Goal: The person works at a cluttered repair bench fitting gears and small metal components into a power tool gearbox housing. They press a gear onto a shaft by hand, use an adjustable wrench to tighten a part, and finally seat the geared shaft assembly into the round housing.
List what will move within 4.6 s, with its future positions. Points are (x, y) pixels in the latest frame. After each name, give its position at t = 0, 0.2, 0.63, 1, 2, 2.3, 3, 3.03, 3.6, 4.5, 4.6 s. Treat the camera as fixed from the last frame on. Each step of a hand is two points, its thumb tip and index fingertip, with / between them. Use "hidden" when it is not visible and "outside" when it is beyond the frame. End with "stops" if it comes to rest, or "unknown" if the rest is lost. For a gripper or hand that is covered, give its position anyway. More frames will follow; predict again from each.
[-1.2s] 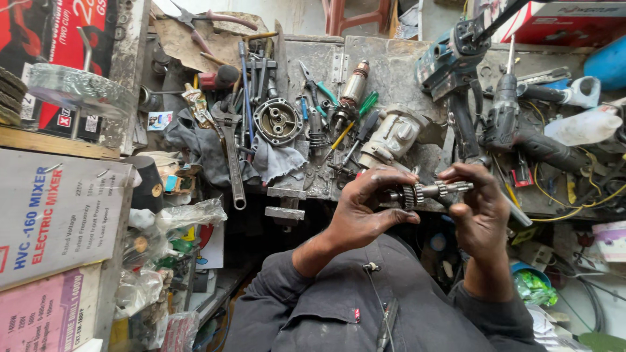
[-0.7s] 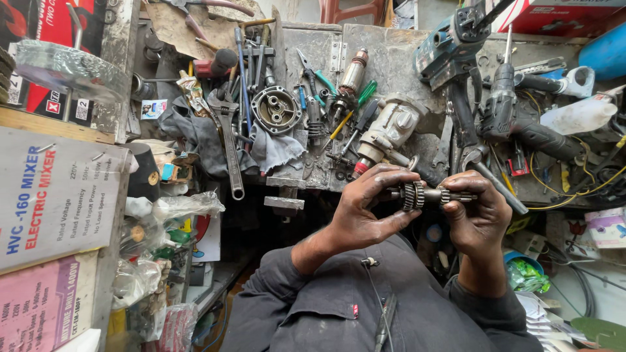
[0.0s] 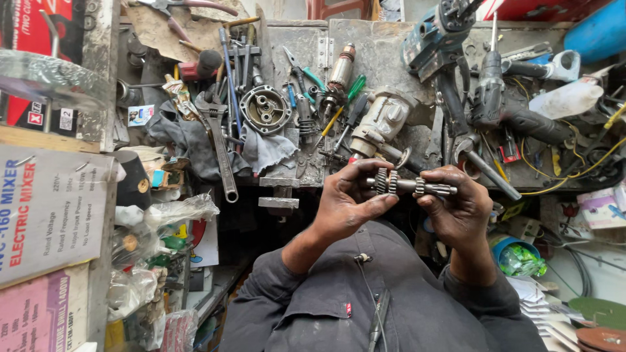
steel geared shaft assembly: (408, 185) (402, 182) (396, 181) (389, 184) (397, 187) (424, 174) (436, 176) (436, 176) (476, 150) stops
left hand: (392, 201)/(390, 165) (385, 198)/(384, 166) (375, 181)/(379, 175) (363, 176)/(371, 188) (364, 161)/(379, 203) (397, 162)/(411, 185) (456, 178)/(433, 162) (457, 178)/(435, 161) (382, 114)/(359, 103) (401, 127)/(366, 81) (399, 127)/(363, 83)
right hand: (420, 198)/(428, 174) (430, 194)/(436, 176) (427, 184)/(431, 175) (420, 186)/(421, 178) (422, 186)/(424, 177) (443, 174)/(448, 164) (438, 188)/(430, 154) (439, 188)/(429, 154) (470, 155)/(468, 140) stops

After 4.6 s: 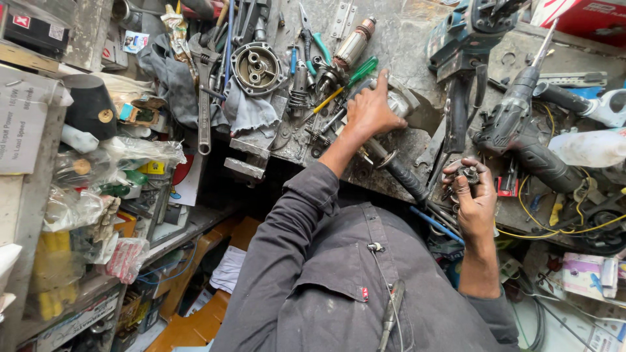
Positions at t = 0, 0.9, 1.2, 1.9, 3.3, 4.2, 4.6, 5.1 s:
steel geared shaft assembly: (466, 175) (480, 172) (491, 157) (519, 167) (408, 150) (406, 145) (407, 144) (409, 140)
silver gearbox housing with black side handle: (390, 109) (365, 117) (380, 130) (364, 133) (389, 144) (394, 142) (394, 140) (397, 138)
left hand: (403, 126)/(380, 67) (377, 146)/(341, 90) (391, 161)/(347, 111) (378, 161)/(336, 105) (401, 174)/(362, 119) (407, 173)/(368, 117) stops
right hand: (457, 177)/(462, 162) (479, 171)/(480, 154) (486, 161)/(491, 139) (506, 167)/(519, 154) (409, 165)/(409, 134) (408, 163)/(405, 133) (407, 161)/(412, 139) (414, 162)/(405, 131)

